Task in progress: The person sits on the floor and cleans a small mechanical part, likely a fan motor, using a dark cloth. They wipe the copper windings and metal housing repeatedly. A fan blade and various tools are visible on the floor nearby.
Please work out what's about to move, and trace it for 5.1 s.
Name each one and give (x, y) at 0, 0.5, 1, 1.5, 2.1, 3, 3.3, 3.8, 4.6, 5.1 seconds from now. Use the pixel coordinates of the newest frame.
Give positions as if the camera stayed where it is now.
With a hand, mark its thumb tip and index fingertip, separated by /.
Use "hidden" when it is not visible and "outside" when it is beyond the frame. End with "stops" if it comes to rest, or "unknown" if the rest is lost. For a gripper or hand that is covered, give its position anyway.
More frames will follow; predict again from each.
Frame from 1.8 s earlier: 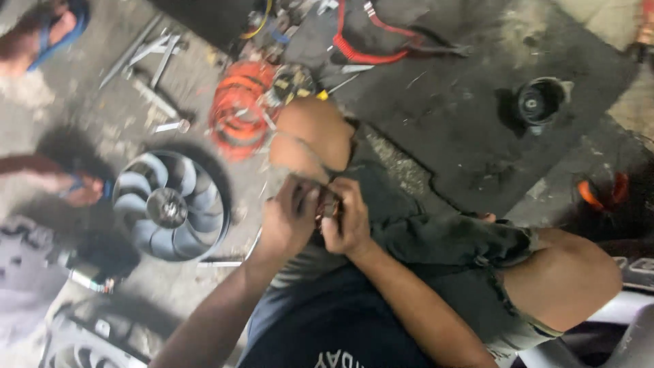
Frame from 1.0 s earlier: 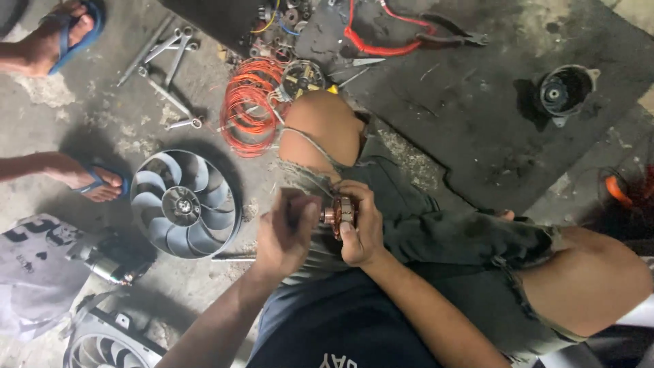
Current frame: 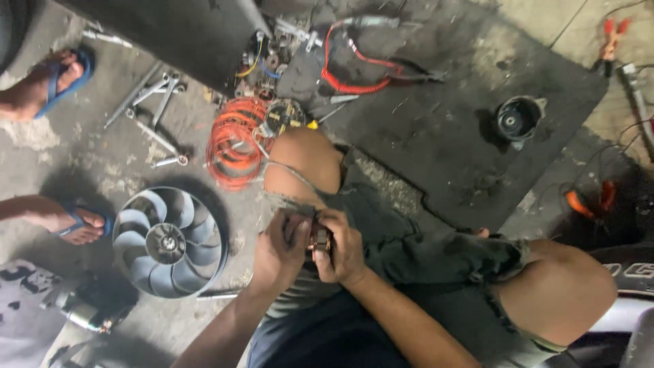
small dark abrasive cloth: (294, 227) (292, 232) (291, 236) (291, 241) (290, 241) (301, 230) (301, 229) (275, 235) (293, 244) (288, 231)
left hand: (307, 220)/(300, 221) (302, 228)/(301, 226) (301, 230)/(299, 230) (301, 236)/(298, 233) (300, 236)/(297, 233) (310, 224)/(307, 221) (312, 223)/(306, 221) (288, 227)/(279, 224) (299, 235)/(299, 237) (295, 223)/(289, 228)
right hand: (319, 251)/(319, 221) (315, 251)/(319, 218) (320, 244)/(320, 216) (319, 247)/(319, 217) (320, 246)/(319, 217) (323, 246)/(320, 216) (320, 245)/(320, 218) (315, 251)/(315, 221) (314, 239)/(310, 218) (307, 245)/(304, 222)

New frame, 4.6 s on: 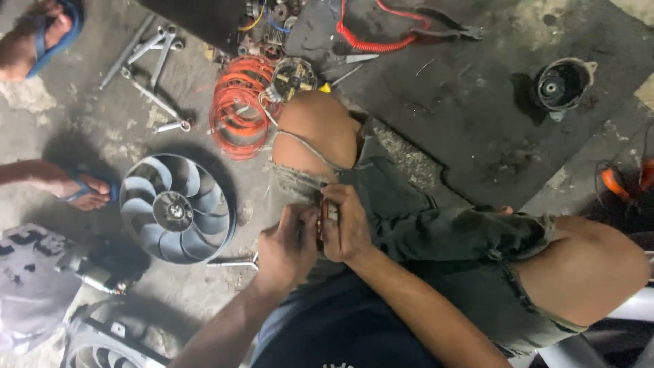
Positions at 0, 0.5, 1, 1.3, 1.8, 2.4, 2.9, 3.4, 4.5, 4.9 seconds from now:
copper-wound motor armature: (328, 219) (320, 221) (329, 221) (322, 216) (327, 213) (324, 214) (324, 212) (323, 211) (320, 211) (325, 206)
small dark abrasive cloth: (305, 225) (299, 209) (300, 224) (297, 194) (304, 206) (301, 220) (302, 209) (304, 204) (282, 201) (288, 193)
left hand: (312, 215)/(311, 218) (306, 201)/(301, 206) (304, 219)/(302, 213) (305, 186)/(299, 184) (316, 200)/(310, 198) (308, 214)/(306, 215) (310, 200)/(306, 204) (310, 198)/(305, 200) (293, 197)/(283, 179) (290, 205)/(285, 185)
right hand: (328, 221)/(323, 196) (320, 226)/(317, 201) (329, 223)/(325, 196) (328, 221)/(318, 200) (331, 213)/(336, 186) (330, 207)/(317, 190) (325, 204)/(317, 191) (327, 209)/(317, 185) (333, 198)/(318, 189) (334, 178)/(324, 182)

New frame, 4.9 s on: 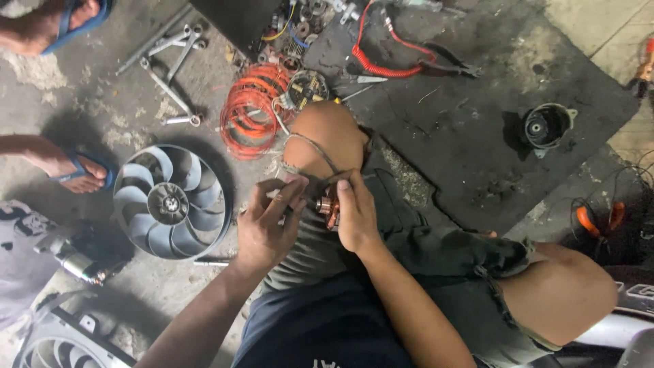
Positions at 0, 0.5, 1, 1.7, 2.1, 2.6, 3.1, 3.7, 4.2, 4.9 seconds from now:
copper-wound motor armature: (330, 206) (401, 230) (404, 231) (399, 238) (408, 235) (415, 234) (421, 230) (415, 225) (414, 223) (415, 218)
small dark abrasive cloth: (300, 188) (403, 218) (407, 221) (395, 228) hidden hidden hidden hidden hidden hidden
left hand: (300, 200)/(299, 180) (400, 239)/(401, 232) (399, 237)/(415, 213) (390, 245)/(401, 224) (389, 226)/(394, 214) (398, 221)/(393, 214) (403, 213)/(395, 212) (401, 222)/(392, 227) (402, 229)/(394, 224) (399, 223)/(397, 226)
right hand: (344, 180)/(331, 186) (426, 199)/(392, 203) (428, 201)/(396, 204) (418, 207)/(385, 225) (426, 205)/(394, 228) (433, 205)/(407, 221) (437, 207)/(418, 213) (435, 207)/(421, 208) (431, 205)/(417, 213) (426, 210)/(416, 208)

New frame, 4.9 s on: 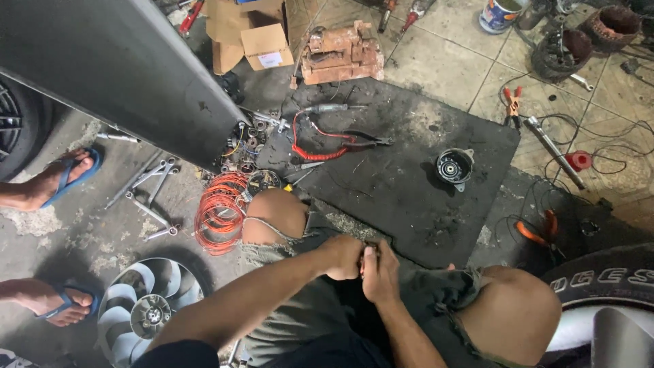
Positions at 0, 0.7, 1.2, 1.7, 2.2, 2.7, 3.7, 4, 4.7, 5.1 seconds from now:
left hand: (354, 268)/(354, 272) (357, 268)/(352, 268) (365, 284)/(356, 254) (374, 280)/(361, 230) (349, 260)/(359, 241) (354, 253)/(354, 247) (349, 264)/(354, 239) (350, 259)/(352, 249) (358, 259)/(353, 255) (365, 270)/(355, 267)
right hand: (371, 249)/(366, 251) (372, 252)/(365, 249) (383, 247)/(374, 233) (382, 238)/(371, 230) (379, 236)/(368, 232) (369, 232)/(372, 235) (374, 234)/(365, 245) (378, 236)/(366, 250) (372, 237)/(368, 247) (376, 250)/(371, 242)

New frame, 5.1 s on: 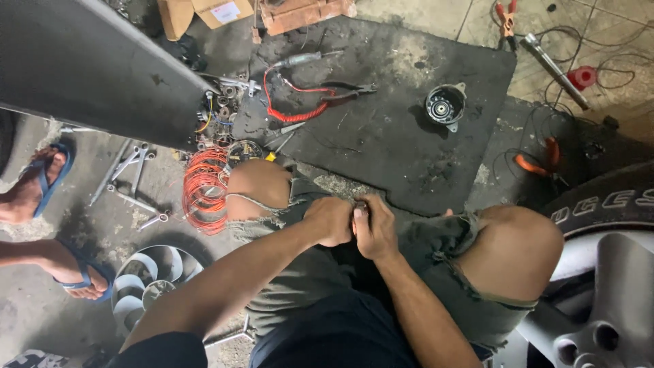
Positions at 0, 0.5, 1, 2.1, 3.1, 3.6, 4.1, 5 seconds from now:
left hand: (352, 229)/(343, 227) (354, 230)/(345, 226) (351, 231)/(345, 232) (343, 218)/(339, 223) (336, 230)/(333, 210) (333, 224)/(329, 214) (332, 227)/(343, 215) (339, 227)/(343, 213)
right hand: (360, 207)/(355, 199) (368, 199)/(361, 214) (372, 202)/(363, 219) (370, 195)/(360, 213) (356, 196)/(346, 211) stops

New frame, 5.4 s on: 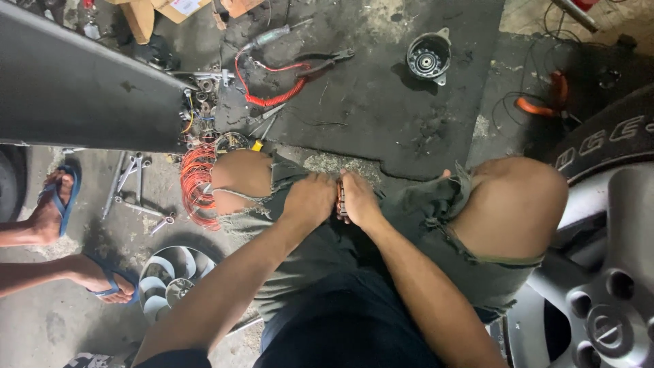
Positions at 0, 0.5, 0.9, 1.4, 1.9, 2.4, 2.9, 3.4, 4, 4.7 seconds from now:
copper-wound motor armature: (340, 198) (346, 198) (343, 196) (337, 195) (343, 203) (340, 201) (334, 199) (303, 223) (298, 228) (297, 218)
small dark abrasive cloth: hidden hidden hidden hidden hidden hidden (307, 199) (253, 231) (260, 244) (266, 229)
left hand: (330, 193)/(327, 191) (336, 197)/(331, 199) (333, 203)/(329, 202) (337, 219)/(338, 213) (339, 208)/(330, 209) (324, 198)/(320, 199) (326, 212)/(303, 204) (272, 268)/(251, 236) (268, 246)/(269, 240) (269, 236)/(271, 219)
right hand: (343, 173)/(335, 195) (344, 177)/(335, 201) (343, 175)/(344, 184) (330, 199)/(331, 183) (349, 183)/(349, 203) (343, 179)/(336, 205) (340, 175)/(337, 194) (299, 217)/(293, 207) (286, 254)/(294, 209) (294, 214)/(292, 197)

